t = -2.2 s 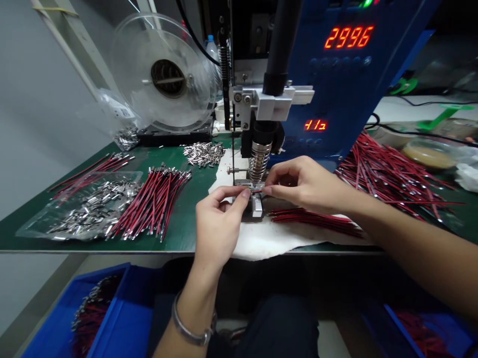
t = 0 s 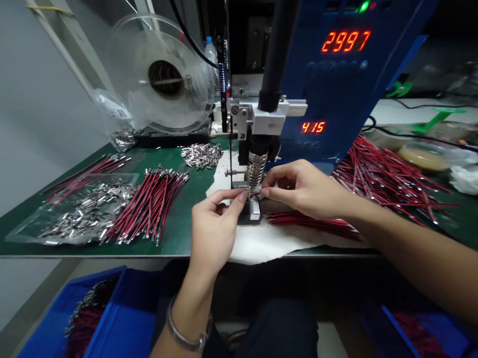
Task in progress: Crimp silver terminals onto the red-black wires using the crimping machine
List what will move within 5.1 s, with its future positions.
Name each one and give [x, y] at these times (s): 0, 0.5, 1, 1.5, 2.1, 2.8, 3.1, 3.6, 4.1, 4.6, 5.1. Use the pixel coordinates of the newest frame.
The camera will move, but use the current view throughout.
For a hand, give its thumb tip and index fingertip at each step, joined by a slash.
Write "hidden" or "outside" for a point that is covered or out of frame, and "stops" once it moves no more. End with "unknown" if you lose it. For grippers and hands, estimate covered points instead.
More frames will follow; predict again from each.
red-black wire: [261, 193] [261, 195] [261, 196] [261, 195] [261, 195] [264, 195] [264, 194] [264, 194] [264, 194] [270, 218] [197, 213]
silver terminal: [249, 193] [251, 193] [250, 197] [251, 195] [250, 194] [253, 196] [253, 197] [254, 197] [254, 196] [260, 216] [147, 169]
left hand: [248, 194]/[247, 194] [248, 193]/[246, 196] [249, 198]/[246, 199] [250, 197]/[247, 199] [247, 195]/[240, 195] [235, 188]/[231, 206] [236, 188]/[231, 205] [237, 188]/[231, 205] [237, 189]/[232, 206] [259, 226]/[263, 222] [195, 202]/[194, 193]
right hand: [263, 192]/[264, 199] [263, 198]/[262, 199] [268, 197]/[262, 202] [267, 198]/[261, 202] [267, 197]/[261, 202] [267, 196]/[260, 202] [267, 197]/[260, 201] [268, 198]/[261, 202] [268, 199]/[261, 202] [276, 219]/[273, 225] [279, 209]/[280, 214]

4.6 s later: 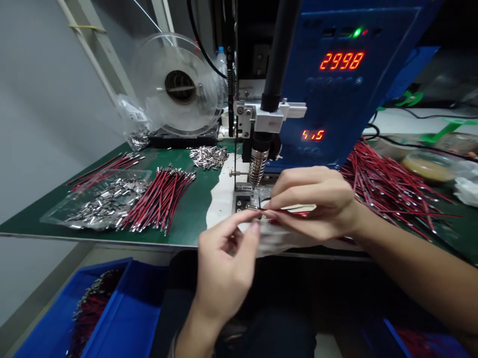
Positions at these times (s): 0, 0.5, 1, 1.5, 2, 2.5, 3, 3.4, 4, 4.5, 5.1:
red-black wire: [267, 214] [203, 206] [159, 188] hidden hidden hidden hidden hidden hidden hidden hidden
red-black wire: hidden hidden hidden hidden [271, 199] [266, 193] [261, 195] stops
silver terminal: [258, 212] [164, 165] hidden hidden hidden hidden hidden hidden hidden hidden hidden
silver terminal: hidden hidden hidden hidden hidden hidden [228, 178] [250, 189] stops
left hand: [257, 221]/[261, 218] [202, 196]/[201, 189] [175, 174]/[164, 186] [122, 199]/[117, 200] unknown
right hand: [272, 214]/[270, 220] [276, 207]/[277, 213] [286, 213]/[284, 215] [285, 210]/[282, 214] [280, 200]/[271, 201] [268, 195]/[268, 196] [260, 196]/[263, 197] stops

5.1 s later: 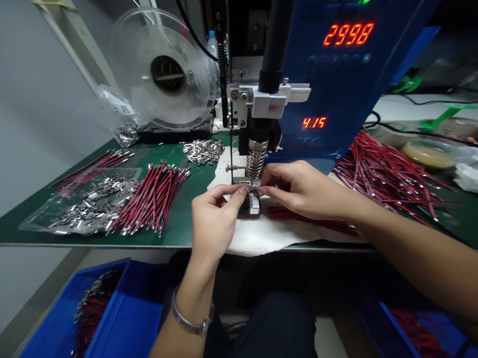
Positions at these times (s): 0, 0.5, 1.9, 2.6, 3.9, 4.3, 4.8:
left hand: [248, 189]/[247, 189] [247, 188]/[246, 188] [247, 189]/[245, 189] [247, 190]/[246, 191] [232, 180]/[239, 188] [224, 181]/[237, 195] [226, 181]/[234, 200]

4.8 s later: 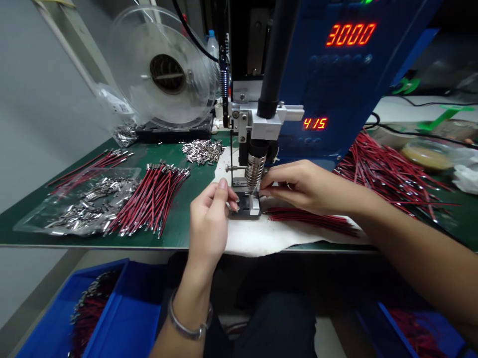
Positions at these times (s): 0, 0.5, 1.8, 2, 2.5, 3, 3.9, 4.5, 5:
red-black wire: [262, 191] [262, 191] [261, 192] [262, 191] [262, 194] [273, 217] [149, 183] hidden hidden
silver terminal: [253, 193] [253, 192] [253, 193] [254, 193] [254, 195] [261, 210] hidden hidden hidden
left hand: [226, 182]/[234, 201] [229, 182]/[236, 202] [231, 181]/[238, 203] [230, 181]/[237, 203] [226, 180]/[232, 205] [275, 233]/[272, 219] [163, 175]/[148, 182] [121, 200]/[120, 195] [126, 200]/[122, 199]
right hand: [267, 193]/[262, 197] [264, 192]/[262, 198] [262, 193]/[263, 199] [262, 193]/[263, 198] [264, 194]/[264, 199] [276, 218]/[281, 224] [280, 208]/[277, 209] [282, 207]/[279, 207] [280, 207]/[281, 207]

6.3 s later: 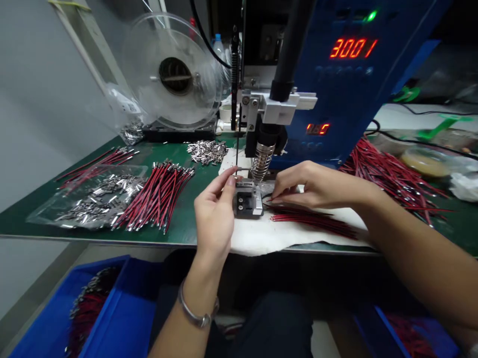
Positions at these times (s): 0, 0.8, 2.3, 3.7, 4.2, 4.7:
red-black wire: [272, 199] [264, 189] stops
silver terminal: [236, 174] [249, 184] [254, 188] stops
left hand: [238, 177]/[237, 168] [247, 185]/[246, 181] [251, 190]/[250, 189] stops
right hand: [276, 204]/[273, 207] [268, 193]/[263, 195] stops

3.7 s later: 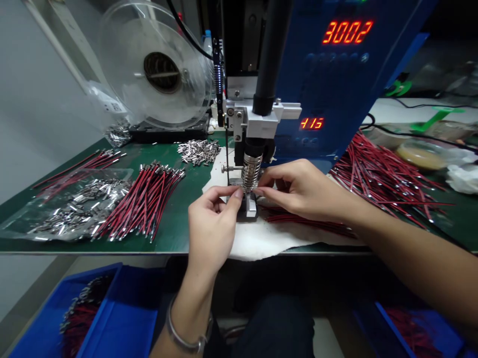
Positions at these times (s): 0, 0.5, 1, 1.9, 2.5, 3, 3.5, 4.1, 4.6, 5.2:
red-black wire: [258, 191] [257, 191] [256, 191] [257, 193] [259, 193] [258, 193] [259, 192] [258, 193] [258, 193] [272, 240]
silver terminal: [246, 190] [245, 191] [244, 190] [246, 190] [246, 191] [249, 193] [249, 194] [249, 195] [249, 196] [258, 243]
left hand: [243, 191]/[241, 191] [243, 191]/[241, 190] [243, 190]/[241, 189] [244, 189]/[242, 193] [244, 190]/[242, 193] [240, 187]/[237, 192] [239, 189]/[236, 194] [233, 184]/[231, 204] [232, 186]/[230, 207] [280, 248]/[283, 217]
right hand: [258, 193]/[259, 198] [258, 193]/[259, 198] [258, 193]/[258, 197] [263, 196]/[259, 199] [261, 196]/[258, 198] [262, 197]/[260, 200] [261, 196]/[258, 199] [260, 195]/[259, 199] [261, 197]/[259, 200] [269, 247]/[272, 248]

